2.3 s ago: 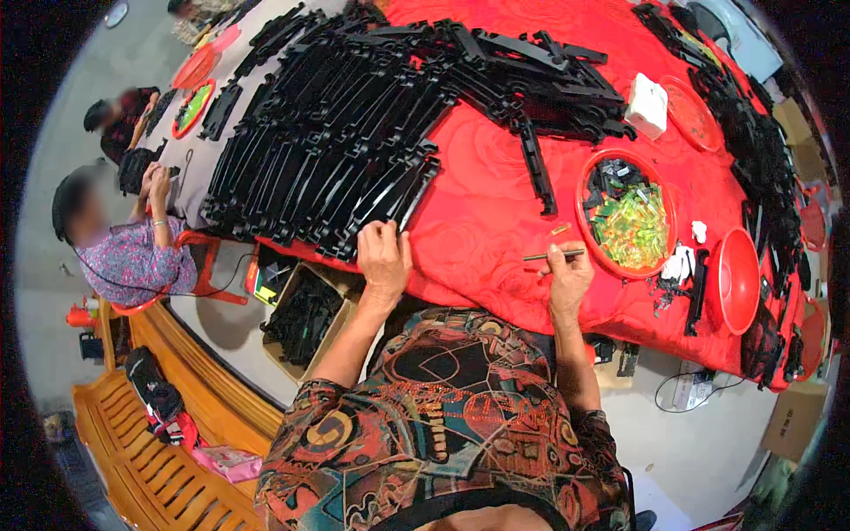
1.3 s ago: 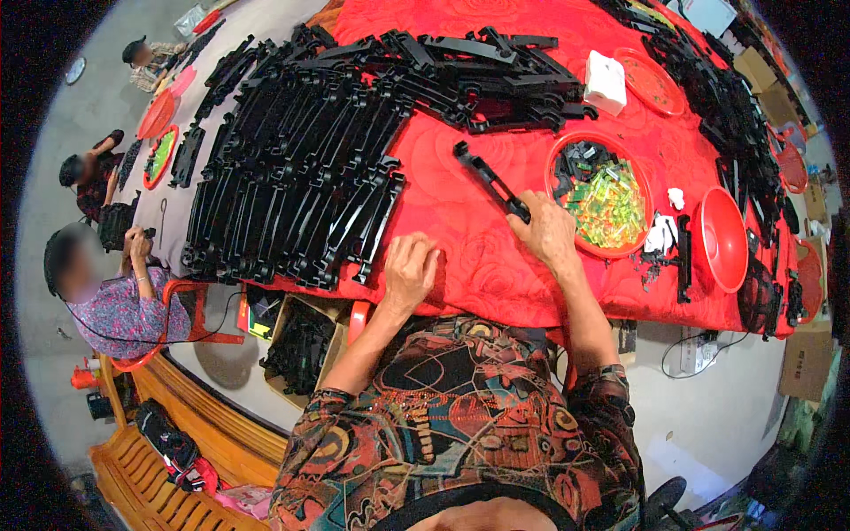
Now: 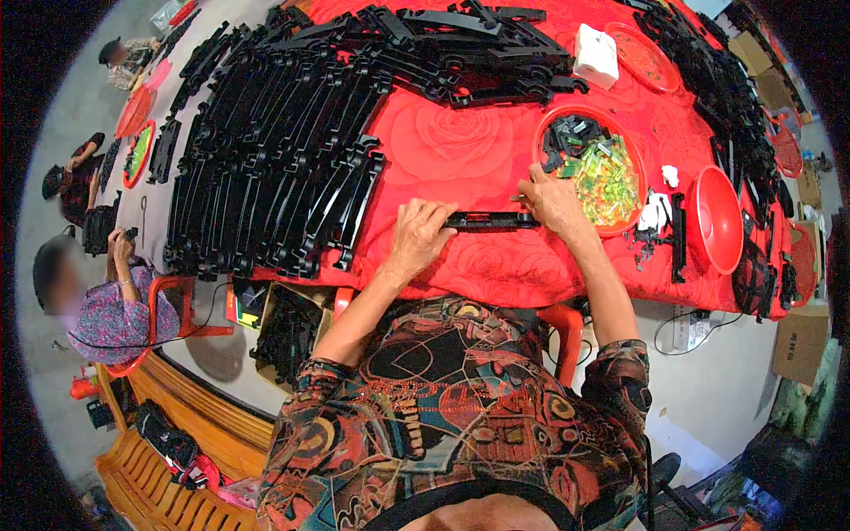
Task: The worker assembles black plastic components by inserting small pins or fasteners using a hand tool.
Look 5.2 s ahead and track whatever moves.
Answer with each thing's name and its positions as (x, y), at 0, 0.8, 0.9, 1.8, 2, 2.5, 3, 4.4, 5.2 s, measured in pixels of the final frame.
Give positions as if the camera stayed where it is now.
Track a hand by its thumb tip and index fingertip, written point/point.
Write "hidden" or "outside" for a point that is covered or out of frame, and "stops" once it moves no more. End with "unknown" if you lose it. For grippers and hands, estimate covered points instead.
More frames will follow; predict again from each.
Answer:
thin metal hand tool: (523, 199) (483, 215) (483, 214) (479, 214) (479, 213) (480, 216) (580, 181) (517, 249) (526, 246)
small gold-green strip: (519, 199) (475, 215) (475, 214) (474, 216) (474, 213) (475, 216) (487, 211) stops
left hand: (451, 233)/(454, 206) (458, 237)/(461, 216) (459, 236)/(463, 216) (453, 229)/(466, 213) (454, 227)/(465, 213) (453, 226)/(467, 214) (466, 225)/(475, 213) (470, 254)/(469, 258) (464, 244)/(469, 252)
right hand: (526, 196)/(526, 192) (493, 222)/(493, 214) (491, 220)/(492, 213) (489, 237)/(486, 213) (493, 236)/(487, 210) (493, 233)/(487, 215) (577, 180)/(580, 171) (491, 251)/(497, 252) (495, 244)/(506, 253)

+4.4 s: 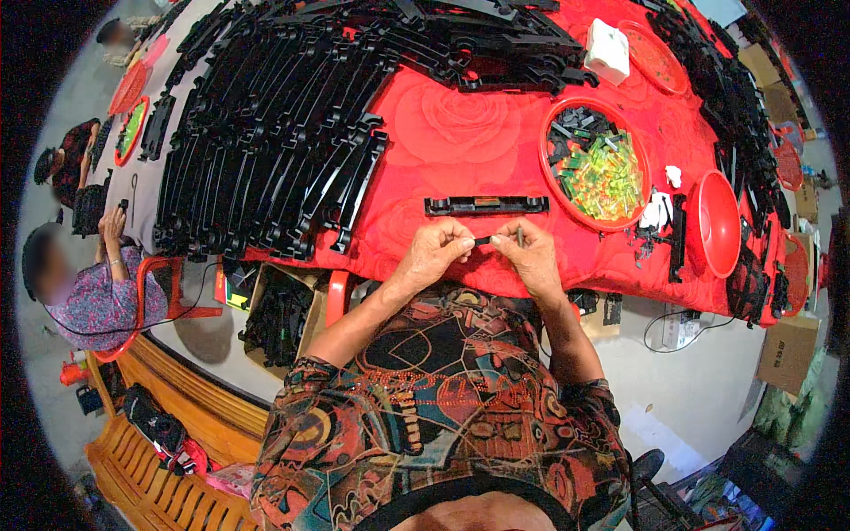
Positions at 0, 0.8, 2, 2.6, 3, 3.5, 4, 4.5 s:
thin metal hand tool: (519, 238) (529, 235) (522, 233) (526, 232) (522, 233) (522, 198) (515, 199) (511, 200)
small dark gray pad: (482, 240) (485, 236) (483, 232) (482, 230) (481, 233) (482, 205) (479, 207) (487, 205)
left hand: (471, 241)/(470, 244) (466, 230)/(470, 239) (469, 231)/(467, 236) (462, 225)/(465, 235) (467, 226)/(466, 238) (457, 217)/(454, 202) (453, 220)/(457, 205) (457, 217)/(478, 203)
right hand: (493, 239)/(499, 240) (497, 232)/(508, 241) (496, 230)/(515, 241) (497, 228)/(510, 238) (494, 229)/(509, 239) (499, 199)/(511, 207) stops

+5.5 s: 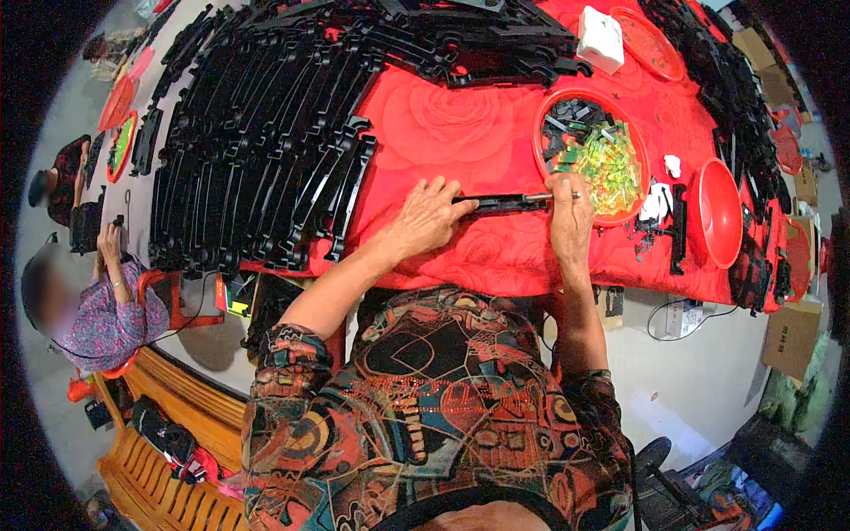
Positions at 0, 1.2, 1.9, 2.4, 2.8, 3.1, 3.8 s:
thin metal hand tool: (547, 196) (523, 202) (525, 198) (527, 202) (530, 201) (548, 192) (538, 210)
long black plastic part: (491, 203) (484, 208) (485, 207) (483, 210) (488, 208) (465, 211) (297, 185)
left hand: (451, 221)/(472, 203) (469, 219)/(483, 207) (469, 215)/(483, 204) (469, 219)/(483, 207) (477, 218)/(483, 213) (450, 228)/(461, 209) (290, 213)/(286, 196)
right hand: (560, 176)/(554, 183) (516, 197)/(519, 199) (517, 193)/(521, 194) (517, 197)/(521, 198) (522, 198)/(526, 198) (546, 186)/(551, 188) (541, 197)/(540, 204)

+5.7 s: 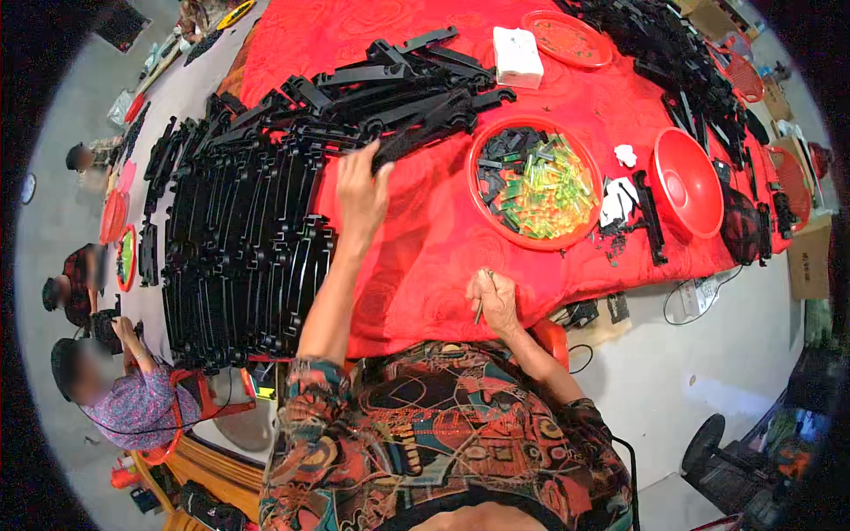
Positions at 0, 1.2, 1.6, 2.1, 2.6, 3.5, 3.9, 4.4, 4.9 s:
thin metal hand tool: (483, 297) (536, 204) (502, 231) (450, 272) (442, 280) stops
long black plastic part: (414, 135) (434, 266) (434, 268) (434, 277) (445, 279) stops
left hand: (390, 162)/(379, 143) (406, 277)/(402, 270) (407, 280)/(411, 271) (415, 288)/(421, 281) (420, 291)/(425, 283) (427, 291)/(433, 282) stops
right hand: (479, 272)/(475, 295) (531, 208)/(533, 196) (531, 209)/(534, 198) (464, 273)/(460, 267) (456, 289)/(449, 279) stops

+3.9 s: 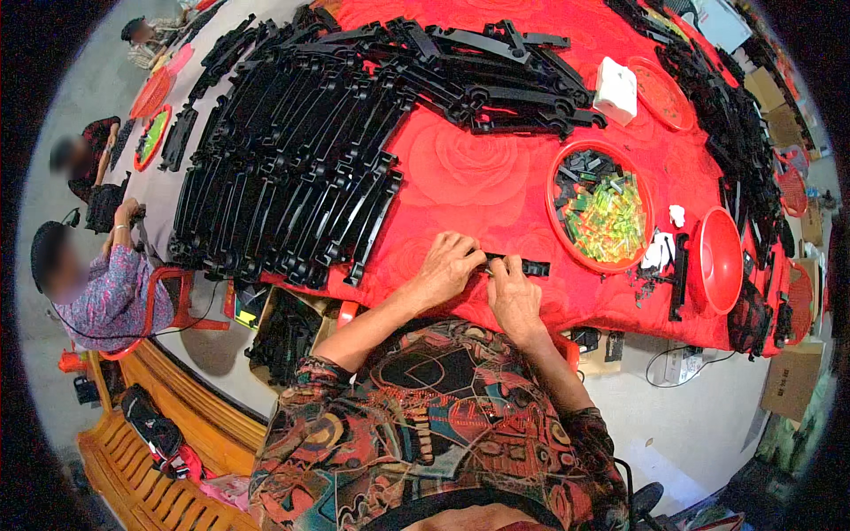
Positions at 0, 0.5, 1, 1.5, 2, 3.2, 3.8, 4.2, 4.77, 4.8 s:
thin metal hand tool: (489, 271) (489, 274) (491, 268) (515, 263) (543, 256) (512, 268) (599, 207) (571, 174) (535, 268) (533, 274)
long black plastic part: (493, 263) (492, 264) (492, 260) (493, 264) (496, 262) (487, 265) (490, 246) stops
small gold-green strip: hidden hidden hidden hidden hidden (490, 267) (489, 249) (493, 250) hidden hidden
left hand: (471, 266)/(478, 259) (472, 272)/(478, 265) (472, 269)/(478, 261) (470, 269)/(479, 262) (471, 264)/(477, 261) (464, 268)/(473, 264) (470, 256)/(474, 250) (479, 264)/(480, 249) (496, 267)/(494, 259) (495, 272)/(494, 265)
right hand: (491, 280)/(496, 269) (492, 285)/(494, 269) (492, 280)/(497, 266) (492, 277)/(494, 269) (545, 251)/(540, 247) (506, 266)/(511, 267) (588, 200)/(588, 195) (569, 179)/(573, 168) (520, 265)/(525, 261) (515, 274)/(520, 268)

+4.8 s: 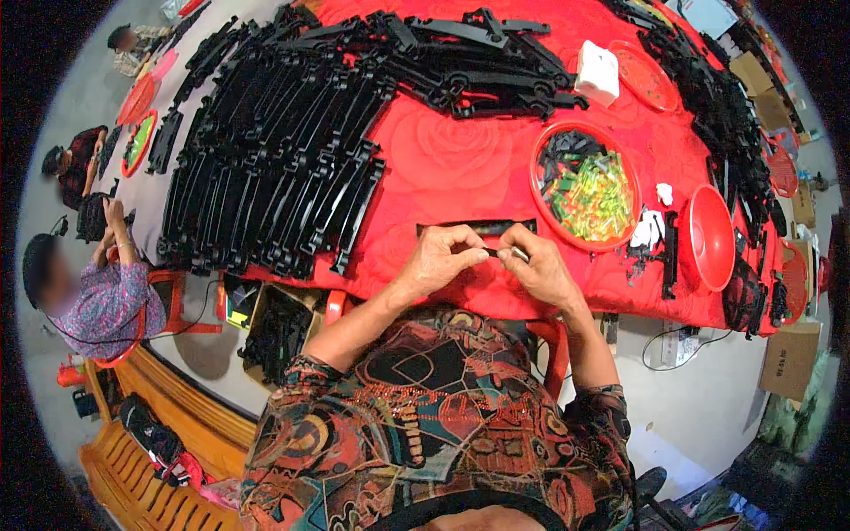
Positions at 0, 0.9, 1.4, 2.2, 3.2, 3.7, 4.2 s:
thin metal hand tool: (519, 254) (531, 221) (512, 223) (505, 223) (497, 234) stops
small dark gray pad: (491, 252) (493, 226) (471, 232) stops
left hand: (481, 253)/(479, 247) (445, 242)/(442, 226) (444, 244)/(444, 222) (453, 235)/(445, 219) (470, 239)/(458, 223) stops
right hand: (501, 254)/(506, 248) (511, 220)/(519, 228) (492, 227)/(507, 236) (491, 227)/(503, 229) stops

